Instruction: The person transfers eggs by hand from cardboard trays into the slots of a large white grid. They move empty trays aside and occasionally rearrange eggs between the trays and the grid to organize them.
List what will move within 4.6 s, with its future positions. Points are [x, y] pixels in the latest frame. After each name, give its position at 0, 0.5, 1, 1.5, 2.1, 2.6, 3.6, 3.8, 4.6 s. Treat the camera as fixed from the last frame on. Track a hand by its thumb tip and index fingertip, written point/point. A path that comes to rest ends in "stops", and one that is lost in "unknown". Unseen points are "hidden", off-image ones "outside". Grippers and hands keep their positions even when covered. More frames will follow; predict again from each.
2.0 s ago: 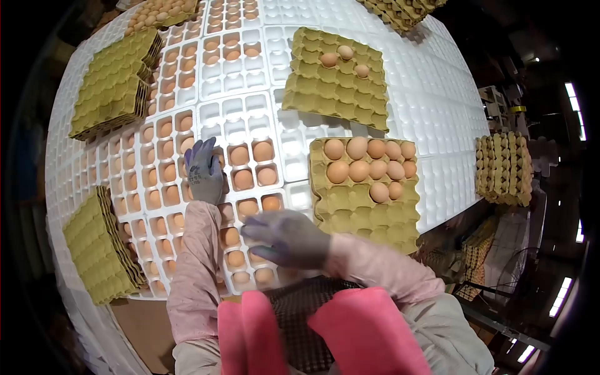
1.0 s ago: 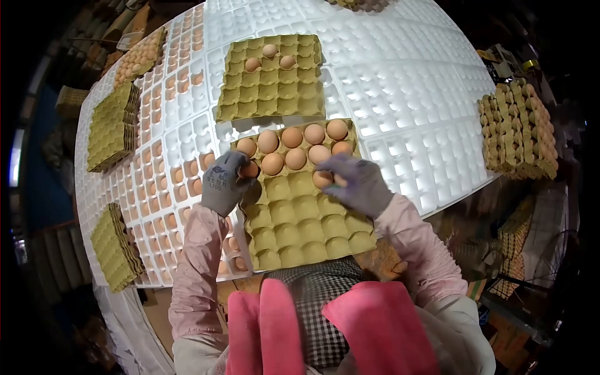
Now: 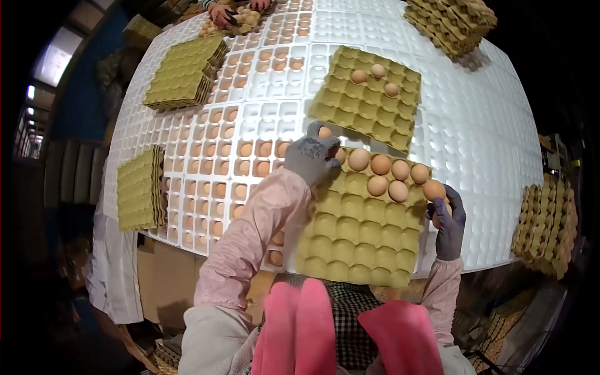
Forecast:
green cardboard tray with three eggs: [367, 98] [367, 98] [367, 98] [367, 98] [367, 98] [367, 98] [367, 98] [367, 98] [449, 90]
handful of brown eggs: [327, 143] [246, 127] [255, 122] [267, 116] [267, 116] [267, 116] hidden hidden hidden
handful of brown eggs: [436, 198] [285, 124] [285, 122] [285, 120] [285, 120] [285, 120] [285, 120] [285, 120] hidden
handful of brown eggs: [372, 170] [372, 170] [372, 170] [372, 170] [378, 172] [377, 150] [257, 79] hidden hidden
handful of brown eggs: [408, 179] [408, 179] [408, 179] [399, 189] [424, 176] [403, 164] [275, 76] [274, 78] hidden
left hand: [332, 164]/[331, 142] [258, 137]/[259, 123] [255, 114]/[257, 101] [304, 126]/[313, 112] [381, 198]/[385, 177] [383, 175]/[383, 153] [261, 76]/[262, 67] [265, 78]/[267, 67] [337, 123]/[321, 101]
right hand: [430, 200]/[435, 186] [279, 138]/[280, 123] [259, 106]/[261, 91] [392, 198]/[398, 180] [426, 179]/[431, 161] [402, 180]/[403, 163] [269, 76]/[270, 69] [279, 75]/[280, 61] [478, 133]/[470, 132]

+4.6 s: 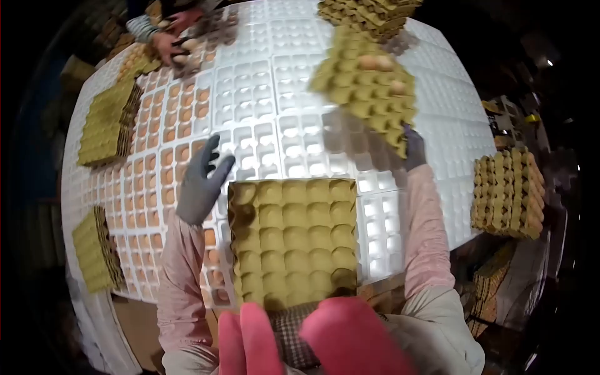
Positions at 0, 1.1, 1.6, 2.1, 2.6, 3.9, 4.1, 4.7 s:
green cardboard tray with three eggs: [367, 84] [433, 119] stops
green cardboard egg tray: [293, 242] [86, 256] [87, 250] stops
green cardboard egg tray: hidden [318, 221] [304, 232] [342, 231] [368, 230] stops
handful of brown eggs: hidden hidden hidden hidden [334, 273] [315, 261] [259, 286] [244, 286]
handful of brown eggs: hidden hidden hidden hidden [411, 258] [428, 235] [368, 277] [275, 282]
left hand: [230, 165]/[215, 142] [91, 279]/[86, 289] [159, 262]/[161, 246] [294, 267]/[289, 247] [331, 294]/[336, 277] [332, 282]/[317, 259] [277, 301]/[263, 280] [238, 291]/[233, 277]
right hand: [406, 123]/[397, 123] [397, 236]/[399, 227] [351, 249]/[352, 241] [413, 243]/[409, 235] [420, 265]/[420, 255] [422, 247]/[428, 231] [366, 292]/[367, 273] [258, 286]/[254, 274]

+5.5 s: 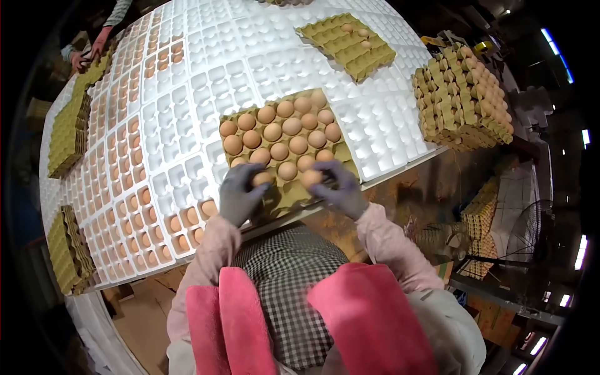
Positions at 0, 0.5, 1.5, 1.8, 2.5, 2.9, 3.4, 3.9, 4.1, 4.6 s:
handful of brown eggs: [253, 174] [261, 168] [167, 196] [171, 201] [171, 193] [171, 193] hidden hidden hidden hidden
handful of brown eggs: [316, 175] [342, 160] [188, 178] [182, 171] [191, 171] [197, 172] hidden hidden hidden hidden
handful of brown eggs: hidden hidden hidden [238, 157] [238, 157] [240, 166] [231, 140] [225, 123] [222, 123] [165, 162]
handful of brown eggs: hidden hidden hidden [260, 151] [260, 155] [288, 148] [295, 130] [281, 121] [264, 127] [188, 132]
left hand: [263, 180]/[262, 169] [276, 171]/[270, 153] [174, 200]/[167, 189] [173, 208]/[169, 194] [161, 171]/[169, 151] [246, 173]/[245, 155] [234, 153]/[231, 136] [227, 135]/[223, 121] [223, 131]/[216, 119] [163, 167]/[160, 152]
right hand: [321, 181]/[318, 170] [347, 168]/[341, 153] [198, 195]/[193, 177] [186, 188]/[180, 174] [261, 167]/[251, 150] [292, 150]/[284, 141] [288, 131]/[282, 114] [282, 97]/[268, 118] [264, 96]/[239, 121] [180, 140]/[177, 126]

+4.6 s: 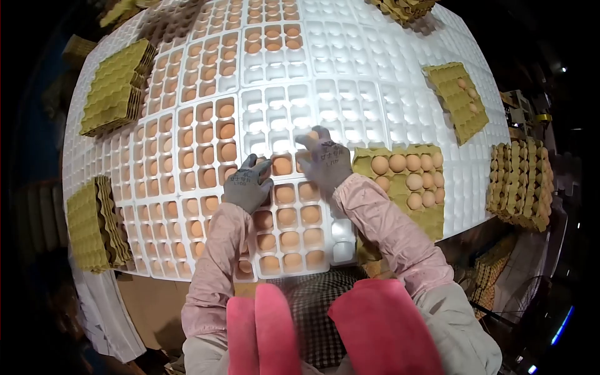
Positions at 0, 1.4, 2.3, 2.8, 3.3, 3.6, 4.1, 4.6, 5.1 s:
handful of brown eggs: [383, 172] [383, 165] [266, 115] hidden hidden hidden hidden hidden hidden
handful of brown eggs: [427, 198] [446, 203] [407, 155] [298, 94] [304, 105] [304, 105] [304, 105] [304, 105] hidden
handful of brown eggs: hidden hidden hidden hidden [430, 162] [433, 171] [425, 176] [427, 147] [249, 64]
handful of brown eggs: hidden hidden hidden hidden [447, 168] [447, 179] [461, 183] [449, 157] [398, 107]
left hand: [269, 179]/[265, 159] [387, 169]/[387, 148] [276, 124]/[271, 110] [260, 96]/[261, 82] [271, 97]/[274, 85] [421, 168]/[424, 155] [418, 190]/[417, 173] [427, 166]/[423, 153] [262, 77]/[251, 65]
right hand: [305, 158]/[301, 139] [443, 206]/[442, 195] [406, 161]/[407, 146] [293, 103]/[290, 91] [372, 144]/[366, 131] [438, 187]/[439, 177] [450, 184]/[451, 168] [440, 168]/[440, 150] [390, 112]/[384, 101]

